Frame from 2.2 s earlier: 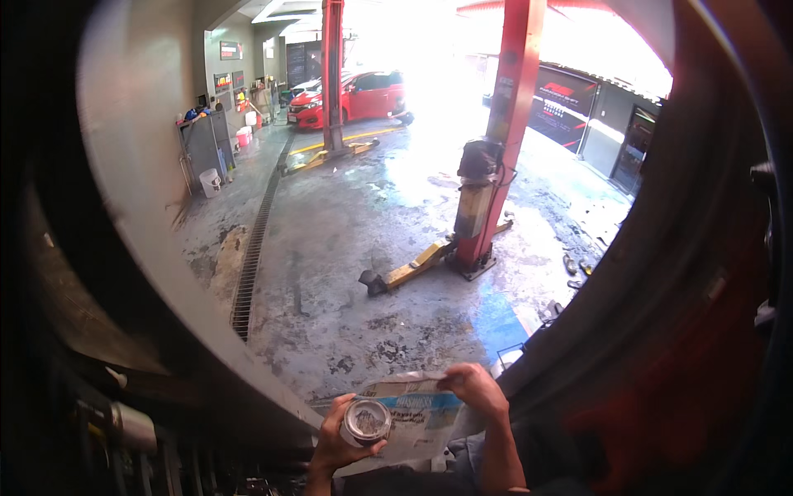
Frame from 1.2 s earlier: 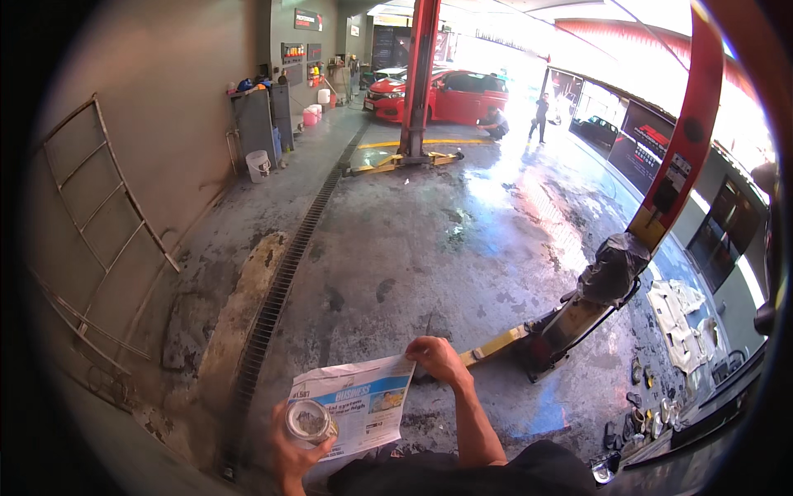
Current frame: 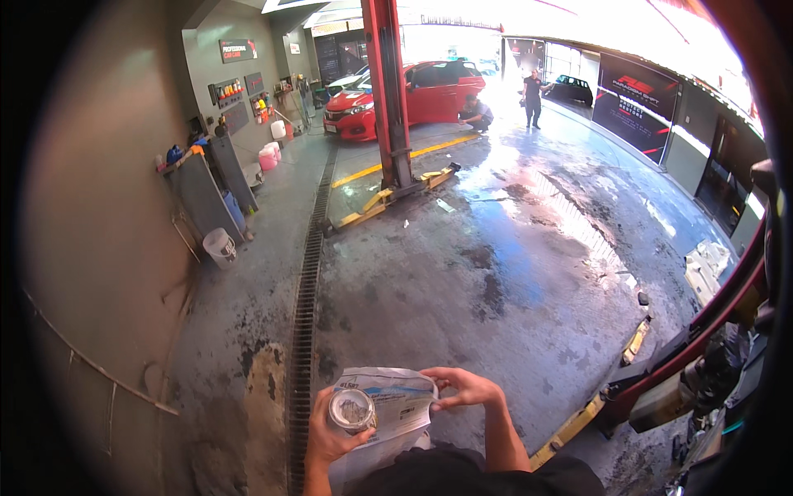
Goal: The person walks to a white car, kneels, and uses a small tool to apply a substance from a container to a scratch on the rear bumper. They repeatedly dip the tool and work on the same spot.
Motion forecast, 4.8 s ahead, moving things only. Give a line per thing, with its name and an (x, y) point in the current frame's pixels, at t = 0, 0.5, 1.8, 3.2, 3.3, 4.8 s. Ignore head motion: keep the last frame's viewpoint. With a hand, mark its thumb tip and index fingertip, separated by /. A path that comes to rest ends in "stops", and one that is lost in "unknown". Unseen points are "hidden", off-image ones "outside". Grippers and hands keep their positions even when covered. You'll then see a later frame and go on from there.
small metal can: (353, 413) (340, 282) (399, 144) (449, 100) (450, 100) (480, 94)
round metal can lid: (352, 409) (340, 280) (399, 144) (448, 99) (448, 99) (480, 94)
folded newspaper: (387, 409) (375, 288) (413, 153) (460, 114) (460, 114) (494, 119)
left hand: (375, 431)/(347, 394) (354, 293)/(339, 273) (404, 150)/(399, 140) (451, 103)/(448, 99) (452, 103)/(449, 99) (483, 95)/(480, 93)
right hand: (432, 405)/(416, 378) (393, 272)/(393, 271) (424, 154)/(428, 151) (471, 125)/(471, 127) (473, 125)/(472, 126) (495, 118)/(498, 119)

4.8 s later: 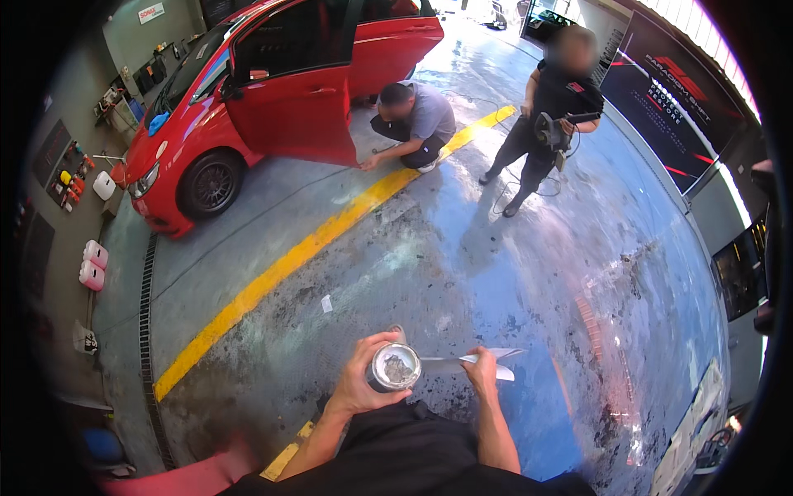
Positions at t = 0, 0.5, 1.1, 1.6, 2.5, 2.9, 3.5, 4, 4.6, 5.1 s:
small metal can: (394, 368) (431, 184) (440, 139) (434, 123) (455, 118) (466, 94) (511, 78) (550, 80) (568, 74) (574, 68)
round metal can lid: (396, 366) (434, 183) (439, 139) (432, 123) (455, 118) (467, 94) (512, 79) (551, 81) (568, 74) (575, 68)
folded newspaper: (456, 365) (478, 301) (489, 280) (459, 213) (458, 231) (468, 204) (502, 179) (554, 181) hidden hidden
left hand: (407, 398)/(396, 354) (440, 208)/(435, 166) (451, 152)/(438, 127) (446, 134)/(430, 113) (462, 129)/(453, 108) (471, 103)/(468, 87) (510, 85)/(517, 75) (550, 86)/(555, 78) (568, 77)/(570, 71) (577, 72)/(574, 65)
right hand: (460, 363)/(470, 355) (504, 303)/(508, 304) (487, 259)/(490, 264) (465, 214)/(463, 215) (477, 237)/(474, 238) (487, 209)/(485, 211) (501, 185)/(502, 189) (545, 177)/(544, 182) (564, 175)/(563, 179) (581, 154)/(581, 158)

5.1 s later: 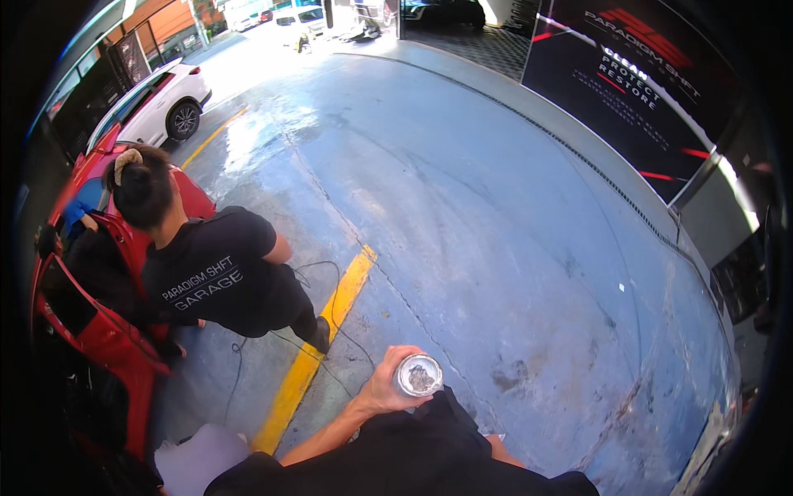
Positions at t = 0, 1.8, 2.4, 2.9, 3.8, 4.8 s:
small metal can: (418, 377) (314, 79) (281, 65) (260, 65) (241, 61) (229, 59)
round metal can lid: (420, 376) (315, 78) (282, 65) (260, 64) (241, 61) (229, 59)
folded newspaper: hidden (375, 114) (369, 109) (287, 95) (280, 77) (262, 74)
left hand: (429, 396)/(421, 351) (322, 81)/(311, 75) (287, 65)/(279, 63) (264, 65)/(257, 63) (245, 61)/(240, 60) (231, 59)/(227, 58)
right hand: (482, 434)/(483, 433) (375, 124)/(376, 126) (353, 119)/(355, 120) (295, 87)/(295, 88) (271, 81)/(271, 82) (259, 75)/(259, 77)

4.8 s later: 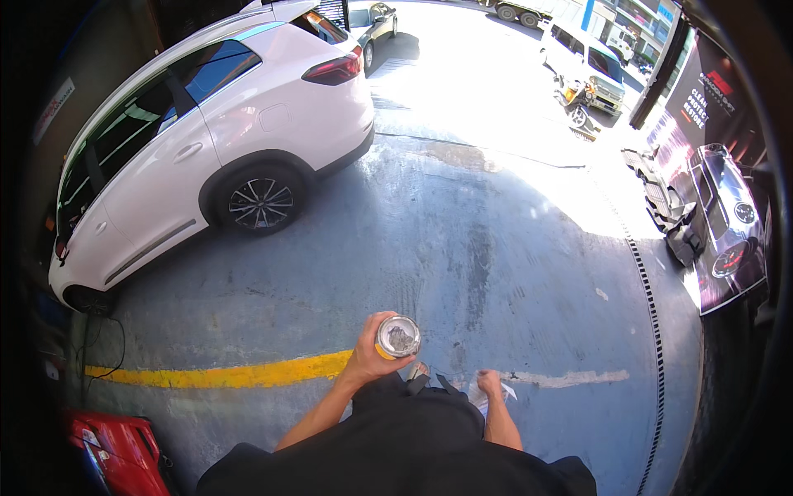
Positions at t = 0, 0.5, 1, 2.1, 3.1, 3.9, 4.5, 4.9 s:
small metal can: (396, 339) (398, 202) (398, 148) (388, 163) (393, 186) stops
round metal can lid: (399, 336) (401, 209) (399, 156) (388, 168) (393, 190) stops
folded newspaper: (486, 394) (461, 258) (449, 202) (425, 154) (404, 141) (411, 148) stops
left hand: (411, 357)/(395, 316) (411, 223)/(396, 196) (408, 164)/(393, 148) (394, 172)/(384, 164) (398, 194)/(388, 186) stops
right hand: (478, 378)/(477, 372) (454, 251)/(455, 251) (454, 193)/(452, 198) (412, 157)/(410, 162) (413, 126)/(413, 126) (416, 134)/(416, 133) (412, 136)/(412, 136) (411, 137)/(410, 137)

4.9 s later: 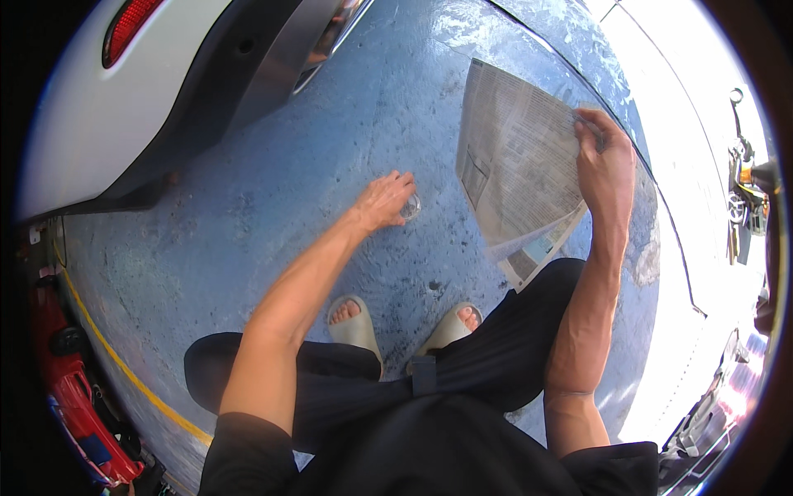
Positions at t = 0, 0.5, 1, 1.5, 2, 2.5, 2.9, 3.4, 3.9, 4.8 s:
round metal can lid: (409, 205) (409, 205) (404, 204) (404, 205) (364, 213) (326, 220) stops
folded newspaper: (520, 167) (529, 170) (510, 169) (496, 168) (502, 171) (494, 165) (478, 147) (523, 179) (319, 351) (224, 367)
left hand: (400, 222)/(412, 188) (402, 219)/(411, 189) (410, 224)/(406, 198) (413, 220)/(406, 198) (354, 212)/(352, 197) (308, 239)/(311, 236) (311, 209)/(317, 208) (417, 192)/(422, 176) (260, 323)/(262, 299) (215, 388)/(220, 377)
right hand: (584, 125)/(578, 113) (590, 131)/(586, 120) (568, 120)/(562, 111) (559, 111)/(553, 101) (557, 113)/(552, 101) (556, 105)/(551, 91) (542, 92)/(539, 75) (637, 169)/(637, 142) (382, 439)/(350, 396) (297, 378)/(264, 383)

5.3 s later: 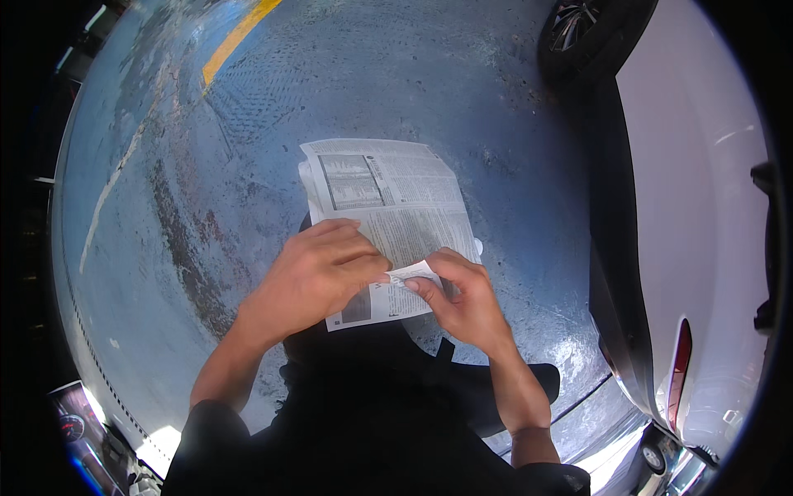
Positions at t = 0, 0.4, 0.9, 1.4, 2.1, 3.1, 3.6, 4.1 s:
folded newspaper: (389, 223) (353, 313) (324, 362) (328, 344) (325, 306) (307, 304) (325, 349) (348, 369)
torn newspaper strip: (414, 272) (411, 317) (407, 371) (384, 375) (392, 335) (514, 259) (497, 266) (466, 258)
left hand: (381, 294)/(388, 265) (364, 371)/(367, 360) (358, 437)/(337, 416) (362, 402)/(344, 374) (375, 340)/(376, 327) (369, 290)/(364, 286) (402, 391)/(399, 385) (455, 268)/(450, 254)
right hand: (408, 289)/(409, 273) (393, 363)/(388, 353) (404, 349)/(401, 338) (378, 354)/(377, 347) (408, 326)/(408, 320) (550, 266)/(551, 264) (522, 274)/(521, 271) (483, 256)/(487, 242)

